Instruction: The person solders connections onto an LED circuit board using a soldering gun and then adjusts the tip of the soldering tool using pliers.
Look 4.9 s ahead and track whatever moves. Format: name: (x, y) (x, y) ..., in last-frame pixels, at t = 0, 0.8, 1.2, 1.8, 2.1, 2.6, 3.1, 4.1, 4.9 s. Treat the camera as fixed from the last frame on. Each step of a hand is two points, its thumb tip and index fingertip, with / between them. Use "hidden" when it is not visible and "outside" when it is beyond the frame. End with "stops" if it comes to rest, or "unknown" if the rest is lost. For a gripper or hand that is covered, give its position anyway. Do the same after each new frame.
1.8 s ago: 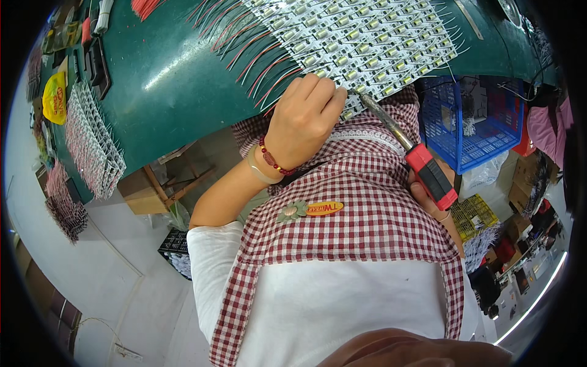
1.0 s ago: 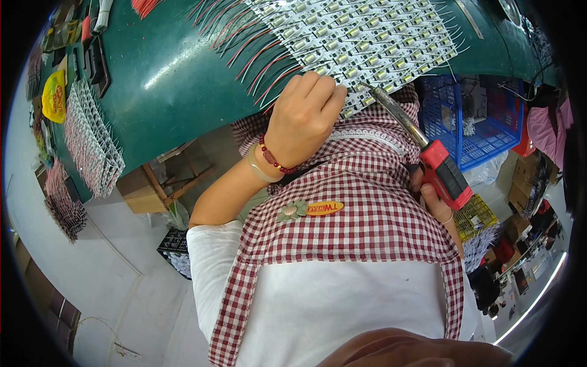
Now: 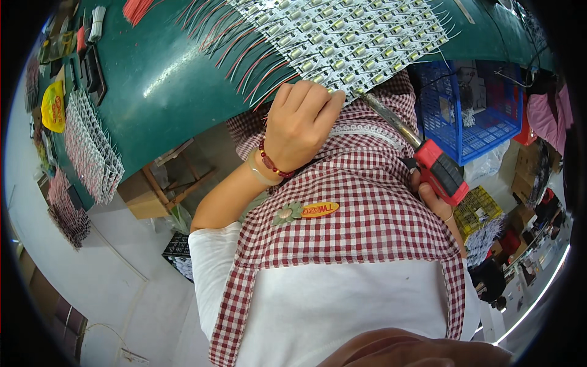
red soldering gun: (433, 162) (428, 160) (432, 158) (457, 133) (471, 91) (497, 64) (450, 2) outside (240, 20)
left hand: (326, 106)/(342, 94) (319, 99)/(337, 90) (319, 98)/(337, 88) (276, 110)/(289, 98) (215, 29)/(213, 26) outside (434, 78)/(430, 33) (326, 36)/(315, 15) (310, 68)/(303, 57)
right hand: (415, 186)/(416, 180) (412, 179)/(415, 172) (414, 178)/(417, 173) (440, 155)/(430, 127) (464, 112)/(444, 82) (496, 82)/(468, 55) (461, 27)/outside unknown

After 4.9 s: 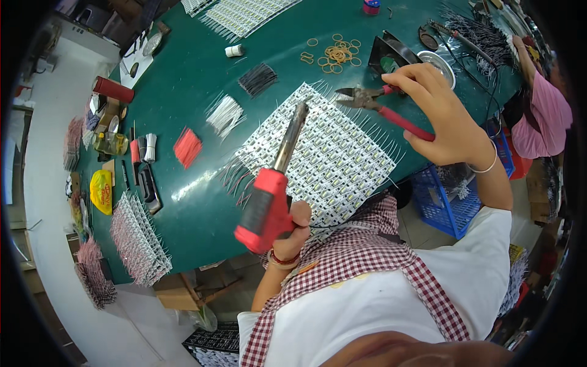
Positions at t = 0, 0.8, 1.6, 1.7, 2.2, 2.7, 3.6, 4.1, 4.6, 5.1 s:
red soldering gun: (268, 200) (376, 243) (386, 245) (388, 246) (391, 246) (394, 238) stops
red-handled cutting pliers: (380, 101) (426, 123) (423, 120) (426, 121) (426, 121) (420, 121) (420, 125) (420, 125) (417, 127) (413, 127)
left hand: (309, 227)/(304, 222) (336, 250)/(339, 226) (337, 255)/(343, 228) (337, 255)/(344, 229) (337, 252)/(344, 230) stops
right hand: (413, 127)/(392, 80) (471, 139)/(435, 131) (463, 133)/(433, 116) (465, 133)/(435, 116) (464, 130)/(434, 115) (466, 128)/(430, 114) (472, 129)/(431, 110) (472, 129)/(431, 111) (470, 131)/(430, 112) (468, 134)/(429, 111)

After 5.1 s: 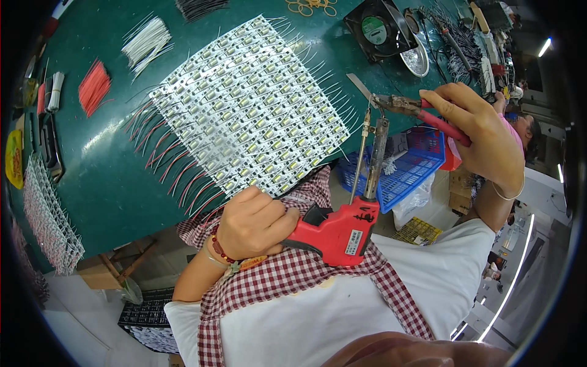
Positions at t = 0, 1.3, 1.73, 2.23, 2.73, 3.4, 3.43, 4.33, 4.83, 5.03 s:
red soldering gun: (352, 228) (275, 239) (280, 244) (285, 246) (303, 244) (340, 241) (340, 238) (340, 239) (329, 243) (327, 242)
red-handled cutting pliers: (420, 109) (424, 106) (424, 119) (422, 121) (426, 123) (433, 118) (433, 117) (439, 116) (444, 127) (431, 127)
left hand: (284, 236)/(292, 213) (271, 228)/(253, 222) (278, 228)/(257, 225) (276, 232)/(258, 225) (284, 247)/(272, 224) (286, 245)/(289, 220) (286, 245)/(289, 219) (298, 247)/(288, 210) (280, 227)/(285, 213) (278, 224)/(284, 212)
right hand: (455, 132)/(427, 94) (450, 117)/(445, 81) (451, 130)/(447, 94) (447, 136)/(445, 97) (449, 137)/(448, 100) (461, 133)/(450, 97) (461, 133)/(450, 96) (460, 137)/(460, 95) (455, 153)/(445, 107) (456, 158)/(430, 118)

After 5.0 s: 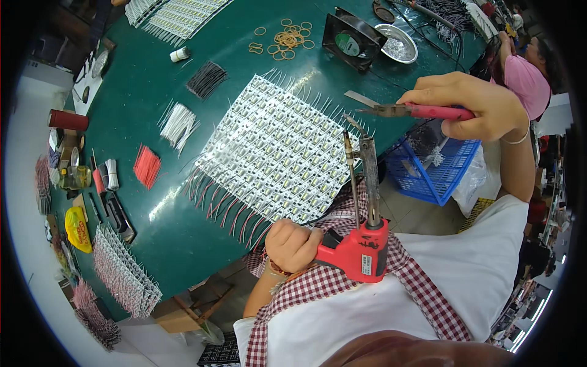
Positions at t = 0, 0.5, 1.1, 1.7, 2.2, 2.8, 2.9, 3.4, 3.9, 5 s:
red soldering gun: (364, 246) (361, 248) (364, 246) (369, 246) (330, 232) (260, 242) (256, 238) (262, 242) (255, 221) (249, 195)
red-handled cutting pliers: (413, 110) (409, 112) (397, 110) (403, 110) (385, 87) (359, 98) (364, 98) (365, 105) (365, 99) (377, 95)
left hand: (319, 239)/(319, 228) (315, 239)/(316, 230) (317, 237)/(316, 229) (321, 237)/(320, 227) (325, 234)/(312, 221) (306, 238)/(296, 238) (306, 239)/(296, 238) (310, 241)/(300, 239) (306, 244)/(298, 239) (292, 246)/(291, 241)
right hand: (450, 128)/(407, 103) (447, 127)/(414, 119) (432, 128)/(404, 123) (424, 121)/(393, 118) (412, 117)/(378, 86) (398, 100)/(373, 65) (407, 98)/(378, 65) (402, 104)/(373, 74) (410, 94)/(374, 68) (422, 84)/(377, 80)

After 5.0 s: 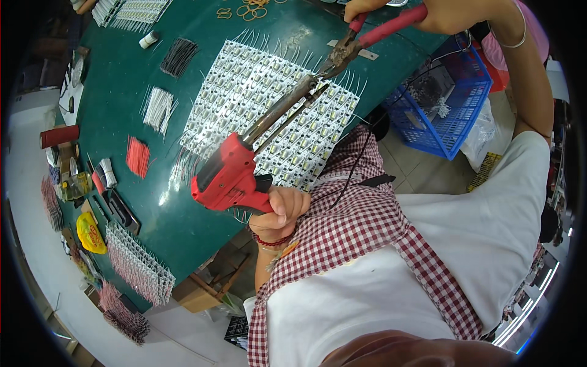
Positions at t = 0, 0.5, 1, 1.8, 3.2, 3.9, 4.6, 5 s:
red soldering gun: (231, 169) (227, 172) (227, 173) (227, 172) (310, 221) (365, 197) (378, 189) (379, 189)
red-handled cutting pliers: (358, 39) (360, 40) (363, 45) (366, 46) (370, 64) (391, 45) stops
left hand: (283, 219)/(281, 213) (279, 226)/(276, 221) (277, 227)/(274, 222) (274, 230)/(272, 225) (315, 201)/(299, 205) (326, 210)/(319, 190) (324, 208)/(321, 186) unknown
right hand: (413, 23)/(355, 21) (413, 28)/(356, 20) (418, 32)/(356, 22) (421, 35)/(358, 23) (425, 91)/(388, 84) (445, 63)/(398, 49) (434, 52)/(390, 35) (435, 51)/(390, 35)

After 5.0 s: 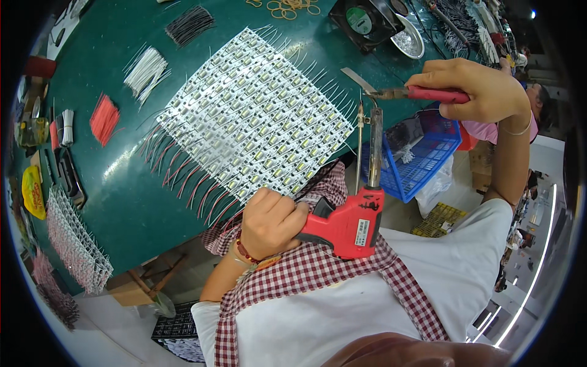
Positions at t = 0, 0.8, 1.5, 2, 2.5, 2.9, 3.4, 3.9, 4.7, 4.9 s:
red soldering gun: (358, 218) (361, 218) (360, 219) (283, 219) (261, 221) (239, 200) (222, 189) (228, 188) (232, 195) (235, 188)
red-handled cutting pliers: (413, 93) (411, 94) (408, 96) (397, 80) (394, 82) (371, 94) (354, 88) (351, 88) (339, 97) (340, 95)
right hand: (445, 112)/(413, 85) (448, 106)/(410, 85) (441, 106)/(406, 86) (423, 109)/(404, 67) (416, 103)/(414, 60) (388, 118)/(391, 74) (377, 106)/(376, 69) (387, 103)/(374, 68) (364, 124)/(355, 85) (363, 124)/(355, 85)

